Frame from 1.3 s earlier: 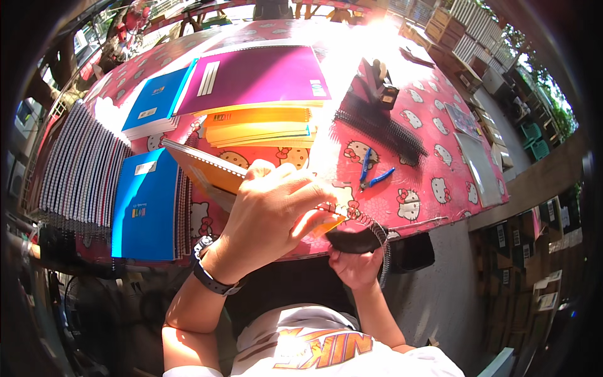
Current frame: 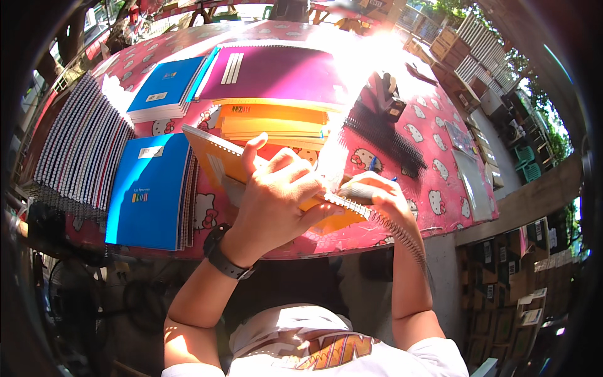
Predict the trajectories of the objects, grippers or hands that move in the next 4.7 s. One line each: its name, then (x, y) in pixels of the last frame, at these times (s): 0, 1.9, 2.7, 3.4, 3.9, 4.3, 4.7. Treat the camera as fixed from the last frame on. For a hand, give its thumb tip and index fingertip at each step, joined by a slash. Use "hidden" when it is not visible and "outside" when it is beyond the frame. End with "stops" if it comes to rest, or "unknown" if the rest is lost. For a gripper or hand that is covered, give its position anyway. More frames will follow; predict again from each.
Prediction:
orange notebook: (240, 174) (259, 188) (286, 198) (291, 191) (290, 190) (285, 199) (278, 196)
black spiral coil: (396, 229) (343, 221) (333, 195) (333, 177) (327, 182) (316, 187) (303, 180)
black rubber pad: (361, 192) (238, 184) (219, 147) (224, 151) (190, 140) (183, 153) (200, 133)
left hand: (336, 212)/(318, 197) (225, 159)/(197, 122) (231, 161)/(220, 148) (236, 158)/(222, 140) (232, 155)/(211, 123) (215, 154)/(206, 130) (217, 154)/(207, 130)
right hand: (374, 194)/(350, 187) (321, 174)/(297, 167) (338, 141)/(298, 144) (307, 135)/(289, 138) (288, 129)/(271, 130) (262, 133)/(257, 137) (271, 115)/(254, 129)

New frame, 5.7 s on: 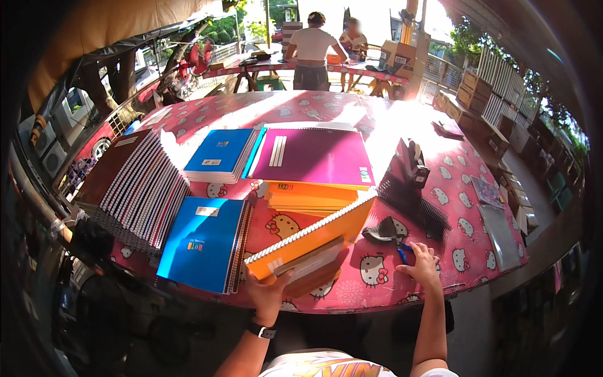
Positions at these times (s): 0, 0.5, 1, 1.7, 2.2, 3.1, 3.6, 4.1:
orange notebook: (316, 243) (303, 243) (311, 233) (314, 234) (315, 240) (110, 154) (111, 166) (108, 166)
black spiral coil: (316, 226) (304, 222) (312, 218) (311, 218) (314, 218) hidden hidden hidden
blue-handled pliers: (405, 253) (324, 288) (283, 289) (287, 290) (293, 290) (376, 269) (373, 269) (370, 270)
wooden notebook stand: (313, 269) (306, 267) (302, 261) stops
left hand: (292, 272)/(266, 256) (263, 262)/(255, 250) (267, 264)/(258, 255) (264, 266)/(253, 263) (266, 262)/(255, 260) (72, 176)/(77, 176) (73, 186)/(57, 190) (116, 185)/(111, 173)
right hand: (401, 268)/(412, 243) (326, 306)/(324, 275) (293, 307)/(288, 272) (293, 308)/(288, 273) (297, 302)/(285, 280) (379, 275)/(383, 261) (376, 273)/(380, 261) (375, 271)/(378, 260)

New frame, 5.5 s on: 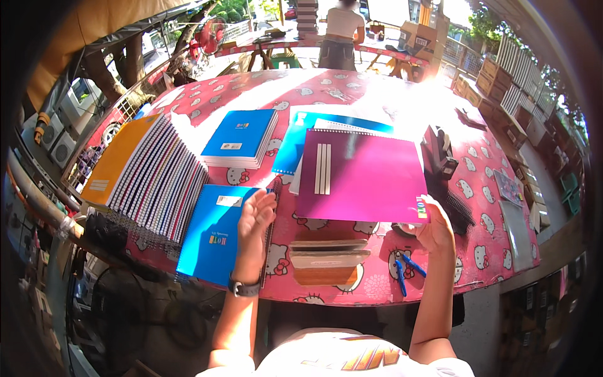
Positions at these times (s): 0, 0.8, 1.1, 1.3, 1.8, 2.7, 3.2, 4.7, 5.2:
purple notebook: (363, 177) (352, 197) (349, 204) (346, 218) (337, 249) (346, 235) (345, 236) (327, 231) (335, 230)
blue cover sheet: (316, 137) hidden hidden hidden (392, 180) (355, 135) (348, 135) stops
black spiral coil: hidden hidden hidden hidden hidden hidden hidden (470, 217) (441, 272)
left hand: (270, 208)/(263, 191) (288, 213)/(291, 197) (281, 221)/(279, 201) (280, 233)/(277, 212) (282, 256)/(276, 245) (295, 242)/(279, 225) (290, 200)/(288, 196) (404, 294)/(412, 238) (404, 277)/(409, 252)
right hand: (421, 201)/(416, 192) (401, 237)/(408, 218) (396, 240)/(402, 225) (394, 243)/(400, 230) (418, 225)/(429, 215) (379, 106)/(374, 91) (427, 258)/(400, 236) (473, 197)/(481, 179) (437, 266)/(434, 246)

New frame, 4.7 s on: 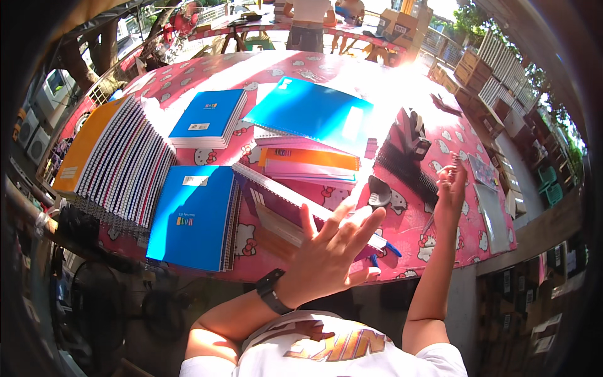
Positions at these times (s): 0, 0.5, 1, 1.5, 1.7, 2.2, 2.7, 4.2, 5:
black rubber pad: (379, 191) (379, 191) (379, 191) (379, 191) (379, 191) (379, 191) (379, 191) (422, 301) (392, 245)
purple notebook: (287, 205) (292, 204) (300, 205) (302, 209) (305, 206) (306, 208) (300, 209) (285, 202) (281, 205)
black spiral coil: (441, 193) (412, 247) (416, 259) (415, 262) (415, 263) (418, 256) (412, 256) (395, 276) (401, 268)
left hand: (374, 271)/(379, 212) (374, 253)/(377, 227) (364, 244)/(372, 237) (357, 254)/(369, 251) (360, 251)/(367, 248) (368, 240)/(369, 240) (365, 248)/(372, 236) (382, 263)/(381, 253) (379, 261)/(373, 252)
right hand: (443, 173)/(451, 156) (407, 242)/(403, 222) (388, 248)/(384, 242) (383, 258)/(377, 250) (381, 270)/(380, 255) (388, 251)/(389, 238) (387, 250)/(393, 245) (449, 288)/(418, 291) (388, 245)/(363, 230)

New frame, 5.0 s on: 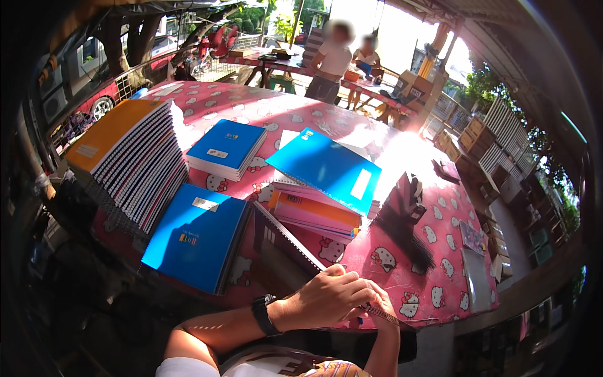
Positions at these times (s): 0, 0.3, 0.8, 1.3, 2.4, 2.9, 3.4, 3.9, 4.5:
black rubber pad: (378, 298) (370, 280) (373, 269) (373, 269) (373, 269) (373, 269) (373, 269) (373, 269) (376, 280)
purple notebook: (287, 247) (290, 243) (292, 249) (291, 245) (295, 246) (294, 246) (295, 248) (303, 253) (295, 247)
black spiral coil: (386, 316) (389, 327) (404, 281) (392, 293) (392, 293) (392, 291) (391, 295) (395, 311) (388, 326)
left hand: (367, 308)/(363, 300) (368, 307)/(367, 300) (373, 290)/(373, 282) (356, 283)/(353, 277) (358, 284)/(360, 277) (360, 285)/(360, 277) (362, 286)/(360, 281) (367, 302)/(371, 295) (370, 296)/(367, 289)
right hand: (376, 296)/(354, 281) (352, 292)/(363, 277) (366, 323)/(370, 307) (380, 294)/(387, 286) (372, 290)/(377, 285) (371, 289)/(380, 282) (373, 289)/(376, 278) (397, 267)/(405, 246) (366, 291)/(376, 267)

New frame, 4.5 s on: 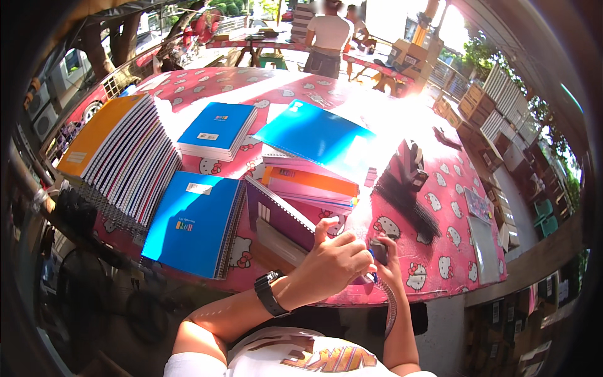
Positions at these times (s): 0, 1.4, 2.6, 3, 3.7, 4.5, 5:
black rubber pad: (379, 252) (378, 256) (360, 241) (359, 222) (341, 233) (365, 231) (353, 228)
purple notebook: (287, 221) (272, 214) (319, 245) (316, 242) (316, 244) (338, 259) (335, 261)
black spiral coil: (391, 302) (386, 276) (396, 278) (384, 272) (383, 274) (393, 273) (378, 274)
left hand: (371, 269)/(367, 262) (358, 262)/(345, 249) (342, 255)/(336, 218) (337, 250)/(333, 194) (285, 211)/(274, 193) (307, 232)/(295, 209) (306, 233)/(294, 215)
right hand: (369, 263)/(379, 237) (382, 249)/(361, 244) (380, 236)/(357, 231) (369, 225)/(350, 220) (380, 232)/(341, 222) (381, 238)/(357, 229) (369, 228)/(346, 222)

